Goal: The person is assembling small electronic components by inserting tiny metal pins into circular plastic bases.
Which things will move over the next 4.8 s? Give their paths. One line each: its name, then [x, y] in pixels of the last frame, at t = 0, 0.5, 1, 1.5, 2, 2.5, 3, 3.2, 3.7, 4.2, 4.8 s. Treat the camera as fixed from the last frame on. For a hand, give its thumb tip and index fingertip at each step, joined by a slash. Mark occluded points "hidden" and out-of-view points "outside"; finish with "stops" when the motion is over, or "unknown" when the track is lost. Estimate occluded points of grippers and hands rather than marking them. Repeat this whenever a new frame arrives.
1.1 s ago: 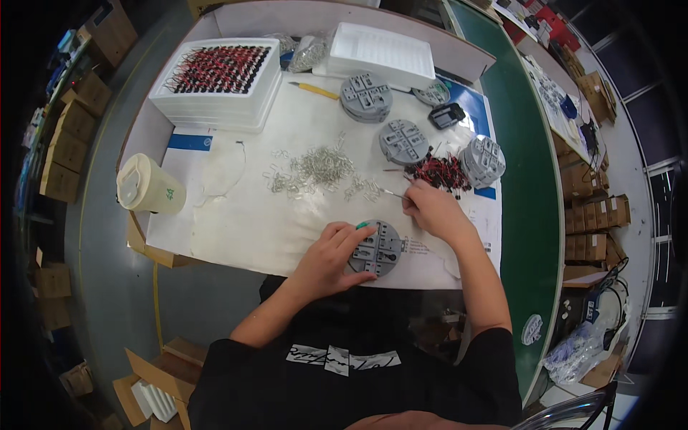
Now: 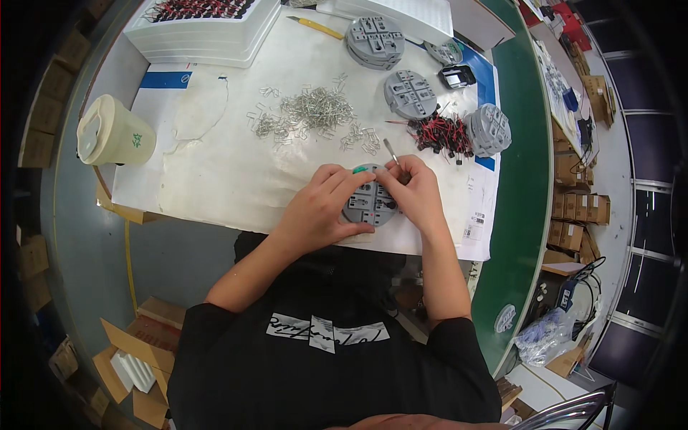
round gray plastic base: [370, 196] [377, 196] [385, 201] [386, 204] [385, 205] [383, 204] [383, 205] [383, 204] [384, 206] [382, 208] [530, 217]
thin metal hand tool: [392, 154] [406, 156] [422, 157] [466, 175] [393, 206] [379, 209] [376, 209] [373, 207] [376, 208] hidden hidden
right hand: [380, 172]/[389, 176] [388, 168]/[388, 172] [404, 162]/[400, 167] [465, 172]/[443, 169] [405, 209]/[411, 219] [392, 212]/[406, 231] [389, 211]/[404, 230] [384, 211]/[398, 229] [386, 213]/[403, 231] [373, 240]/[385, 222] [532, 199]/[536, 198]

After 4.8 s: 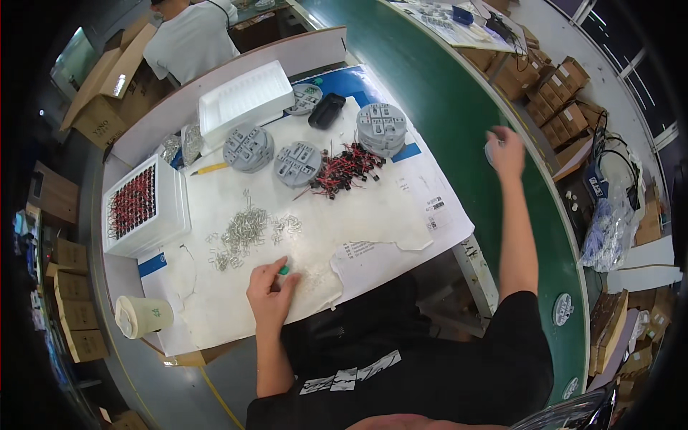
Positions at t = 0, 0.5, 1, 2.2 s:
round gray plastic base: [493, 154] [501, 174] stops
round gray plastic base: [381, 121] [380, 103] [331, 253] [329, 254]
small black component with red and black wires: hidden hidden [376, 169] [344, 258]
left hand: [285, 270]/[283, 259] [289, 281]/[278, 260] [337, 285]/[326, 254] [327, 270]/[322, 261]
right hand: [486, 135]/[491, 131] [394, 136]/[390, 130] [382, 175]/[381, 169] [357, 261]/[354, 252]

